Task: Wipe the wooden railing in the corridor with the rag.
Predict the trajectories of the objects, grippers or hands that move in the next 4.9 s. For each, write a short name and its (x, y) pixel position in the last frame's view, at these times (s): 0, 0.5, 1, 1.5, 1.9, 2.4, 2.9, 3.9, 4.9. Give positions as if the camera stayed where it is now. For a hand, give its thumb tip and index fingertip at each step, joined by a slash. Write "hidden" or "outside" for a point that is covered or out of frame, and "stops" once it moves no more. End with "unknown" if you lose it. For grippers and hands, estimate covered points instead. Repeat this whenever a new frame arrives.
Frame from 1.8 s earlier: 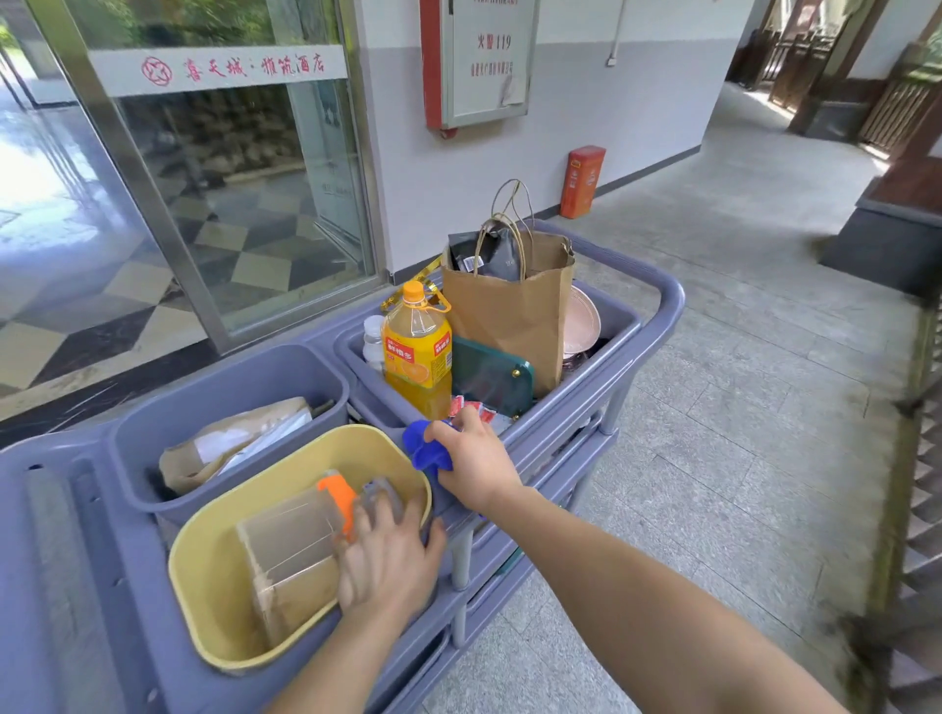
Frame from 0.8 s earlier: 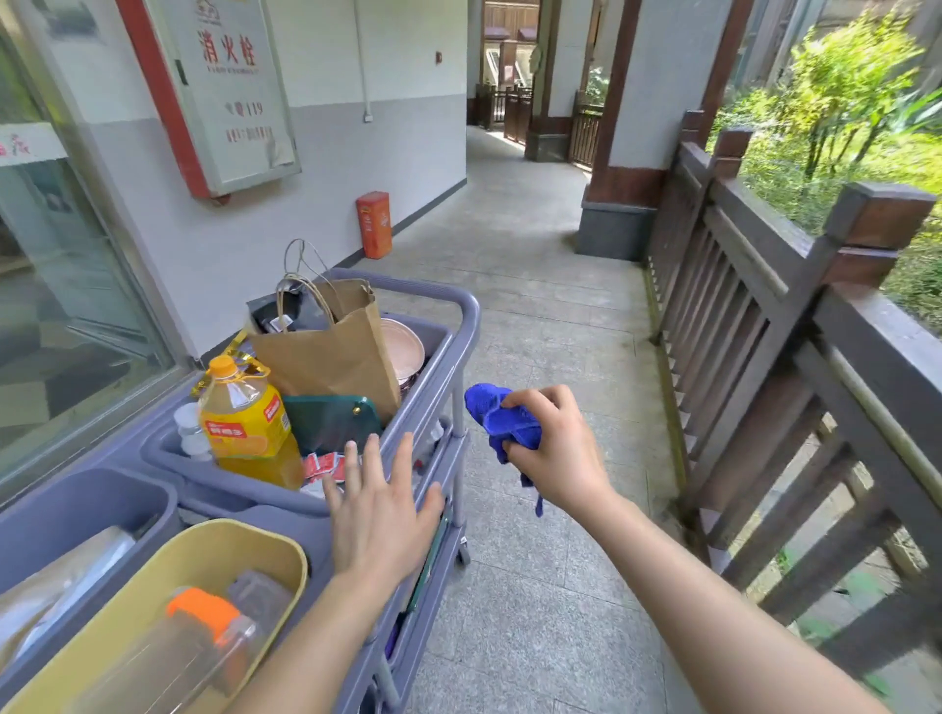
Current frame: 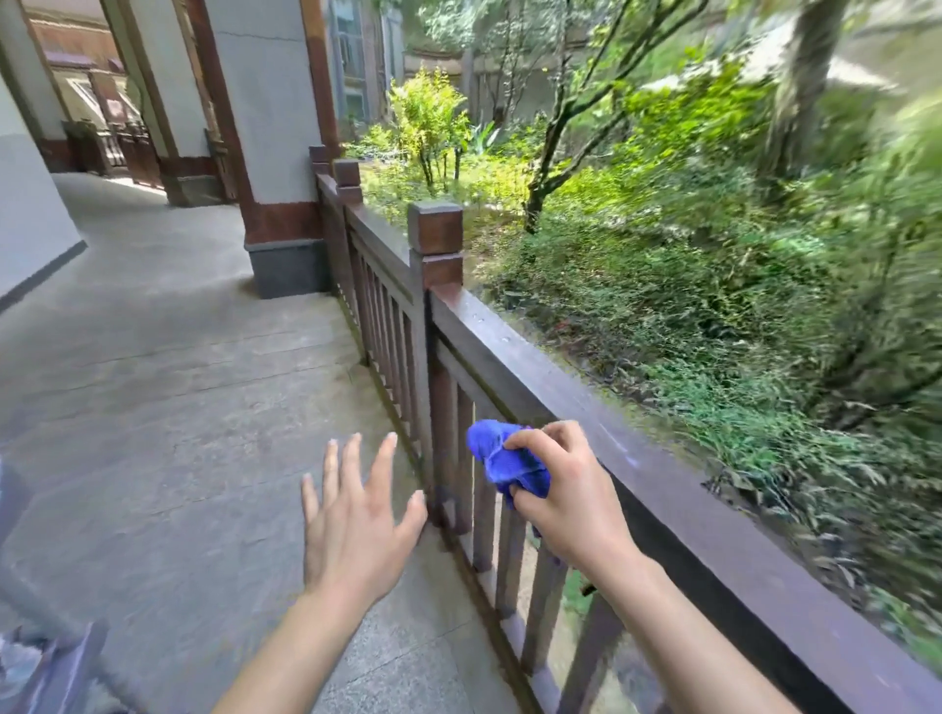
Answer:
blue rag: (509, 459) (757, 528) outside outside (901, 706) (911, 677) (750, 557) (643, 477) (612, 440)
left hand: (416, 493)/(387, 436) (636, 491)/(637, 441) (729, 539)/(747, 506) (724, 540)/(730, 514) (721, 542)/(731, 513) (717, 540)/(729, 513) (715, 529)/(735, 506) (575, 409)/(586, 400) (573, 412)/(585, 401)
right hand: (521, 493)/(508, 451) (750, 569)/(763, 512) outside outside/(928, 703) (858, 698)/(882, 679) (910, 653)/(931, 644) (726, 560)/(737, 540) (622, 487)/(631, 478) (601, 441)/(606, 432)

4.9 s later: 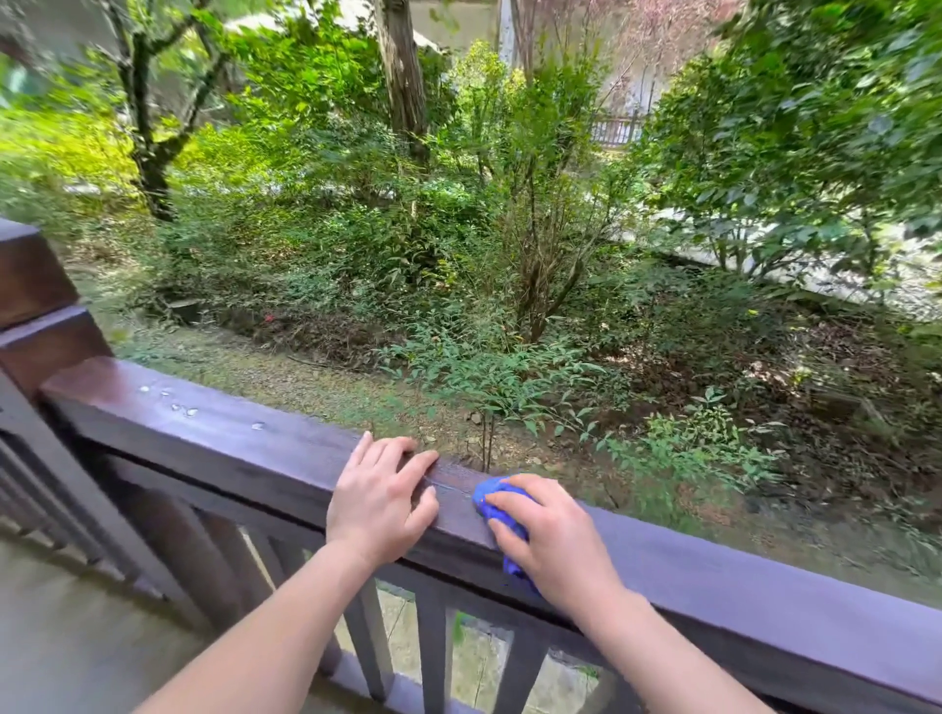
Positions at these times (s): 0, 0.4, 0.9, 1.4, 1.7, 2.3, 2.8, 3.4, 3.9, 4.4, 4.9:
blue rag: (505, 515) (461, 489) (397, 485) (386, 465) (353, 456) (295, 438) (257, 438) (240, 418) (239, 409) (191, 409) (136, 417)
left hand: (426, 493)/(427, 464) (402, 480)/(409, 457) (337, 466)/(347, 443) (339, 467)/(348, 444) (310, 455)/(317, 430) (126, 376)/(140, 371) (109, 387)/(128, 375) stops
right hand: (494, 525)/(490, 507) (454, 484)/(452, 470) (382, 503)/(382, 481) (376, 459)/(379, 444) (347, 457)/(345, 439) (291, 439)/(288, 419) (247, 438)/(255, 429) (221, 441)/(232, 408) (222, 416)/(231, 403) (184, 404)/(187, 388) (130, 431)/(128, 415)

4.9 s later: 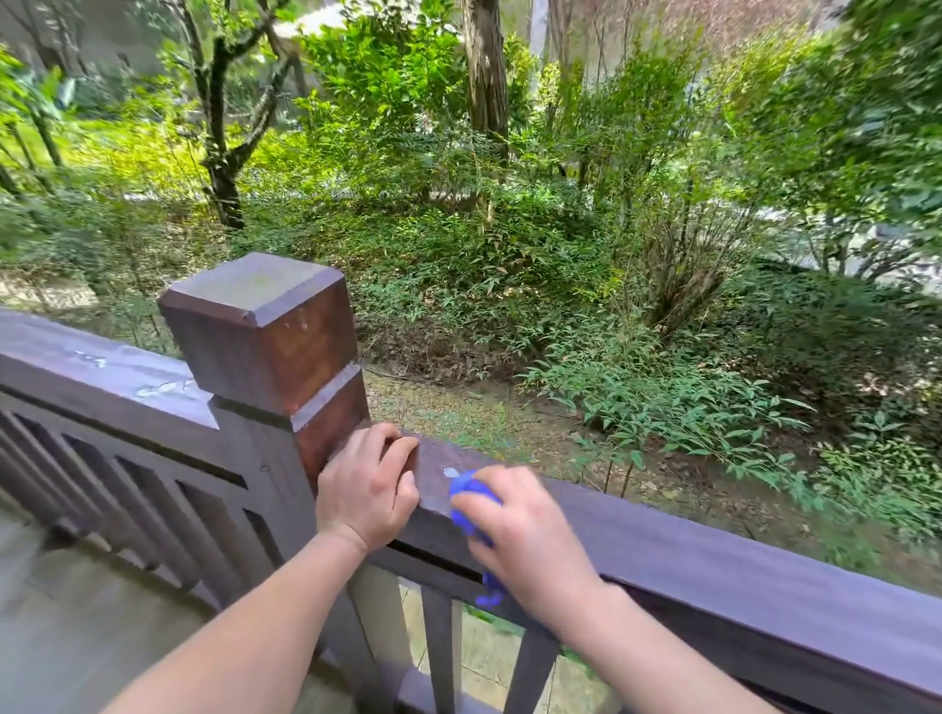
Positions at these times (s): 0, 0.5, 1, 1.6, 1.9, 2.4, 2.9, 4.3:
blue rag: (477, 518) (476, 484) (445, 501) (423, 477) (516, 501) (552, 509) (354, 524) (200, 394)
left hand: (408, 476)/(408, 453) (407, 474)/(407, 451) (407, 471)/(405, 450) (406, 470)/(400, 459) (405, 475)/(399, 457) (407, 475)/(400, 461) (284, 544)/(304, 503) (106, 366)/(120, 353)
right hand: (476, 540)/(465, 515) (472, 473)/(464, 452) (444, 516)/(419, 487) (422, 461)/(414, 438) (514, 506)/(500, 472) (552, 512)/(554, 484) (351, 512)/(337, 477) (200, 397)/(202, 369)

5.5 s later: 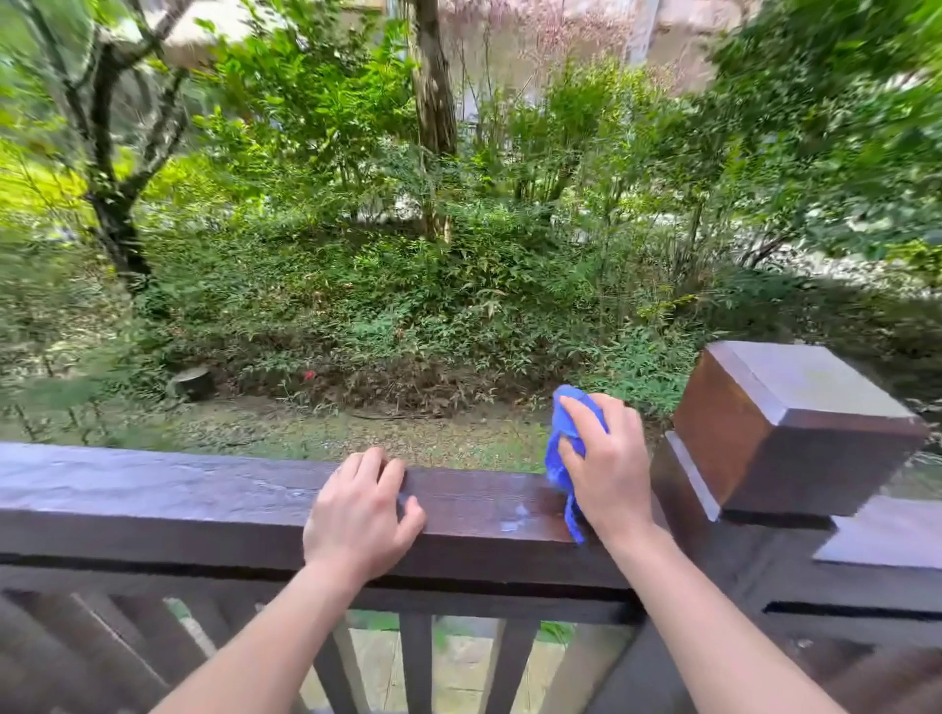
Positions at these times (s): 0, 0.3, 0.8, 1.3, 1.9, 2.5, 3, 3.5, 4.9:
blue rag: (573, 442) (541, 500) (518, 496) (433, 501) (351, 502) (350, 487) (257, 506) (268, 467) (123, 476)
left hand: (410, 498)/(396, 485) (409, 501)/(392, 491) (409, 500)/(389, 494) (232, 481)/(234, 461) (97, 486)/(101, 465) (96, 487)/(102, 466) (91, 485)/(101, 468) (90, 484)/(103, 468) (47, 474)/(51, 452)
right hand: (565, 453)/(566, 412) (536, 526)/(526, 504) (502, 495)/(498, 482) (405, 530)/(425, 497) (329, 492)/(358, 485) (337, 476)/(342, 462) (244, 513)/(249, 490) (249, 482)/(270, 430) (88, 496)/(100, 463)

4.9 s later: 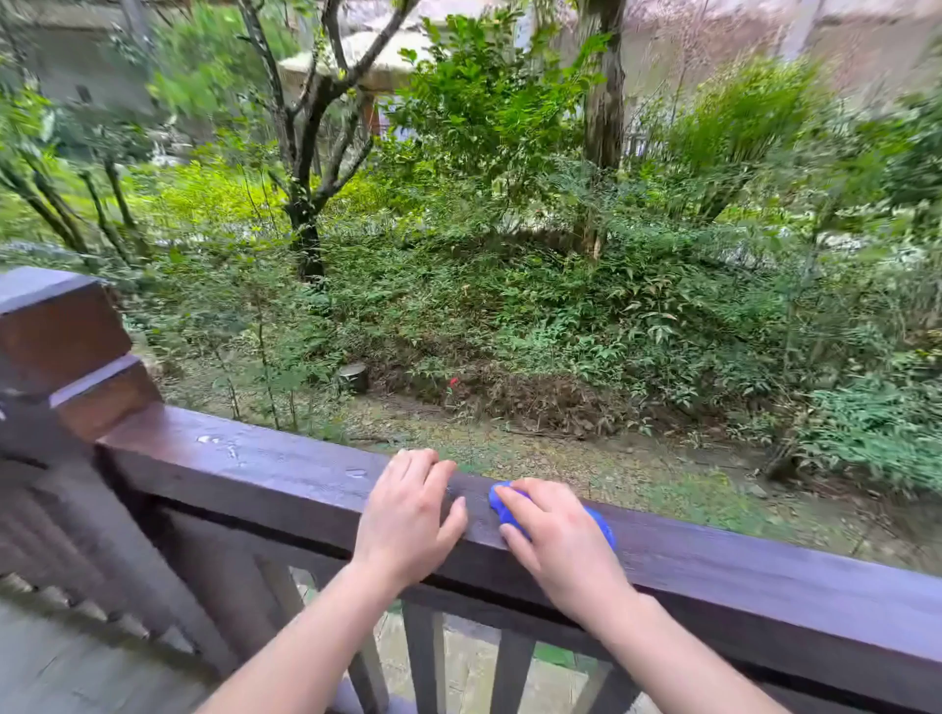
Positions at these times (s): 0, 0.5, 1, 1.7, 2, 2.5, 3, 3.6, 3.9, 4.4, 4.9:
blue rag: (530, 515) (503, 487) (400, 500) (345, 494) (322, 490) (342, 468) (266, 468) (239, 472) (211, 465) (213, 443) (191, 452)
left hand: (459, 501)/(447, 477) (436, 500)/(428, 483) (304, 470)/(305, 460) (306, 470)/(309, 460) (307, 470)/(308, 461) (304, 471)/(306, 460) (175, 423)/(180, 406) (58, 314)/(40, 282) (51, 302)/(36, 279) stops
right hand: (505, 531)/(500, 496) (478, 493)/(481, 464) (377, 512)/(378, 485) (334, 504)/(336, 475) (316, 502)/(316, 474) (335, 460)/(340, 433) (259, 466)/(261, 443) (235, 491)/(232, 466) (207, 480)/(203, 459) (205, 438)/(207, 420) (184, 447)/(183, 433)

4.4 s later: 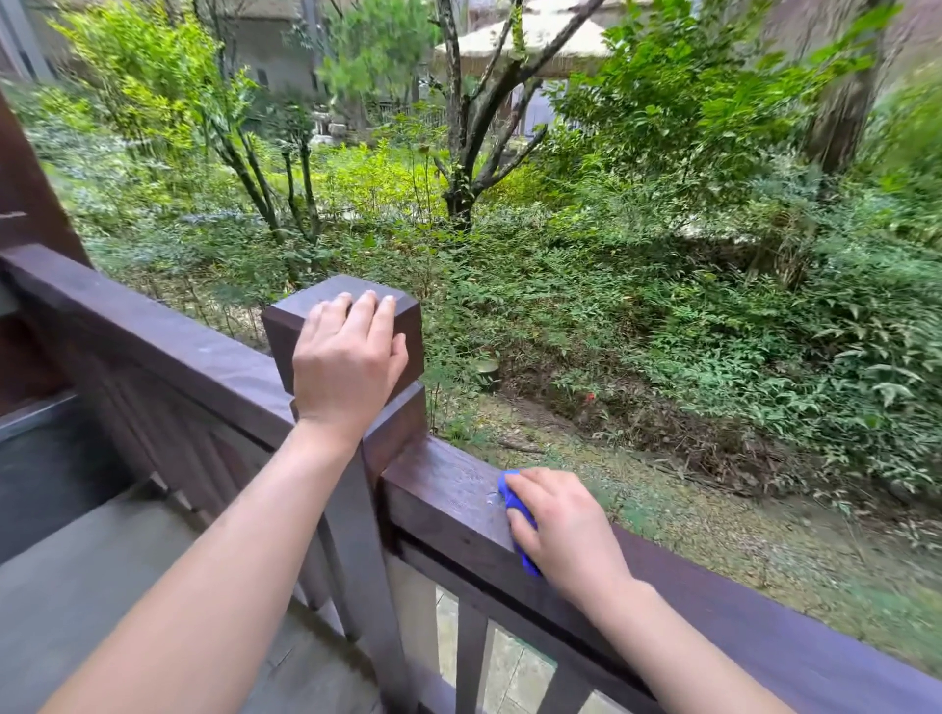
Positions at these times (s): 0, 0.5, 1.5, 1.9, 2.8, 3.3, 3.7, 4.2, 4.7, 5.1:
blue rag: (521, 515) (501, 524) (446, 495) (465, 514) (568, 477) (719, 575) outside outside hidden hidden
left hand: (386, 324)/(376, 298) (385, 323)/(377, 299) (387, 324)/(382, 302) (387, 324)/(381, 303) (462, 435)/(473, 395) (619, 503)/(625, 442) (925, 692)/(909, 597) outside unknown
right hand: (514, 507)/(509, 481) (496, 516)/(488, 495) (442, 481)/(436, 463) (458, 505)/(453, 485) (554, 449)/(563, 419) (704, 532)/(714, 495) outside outside unknown

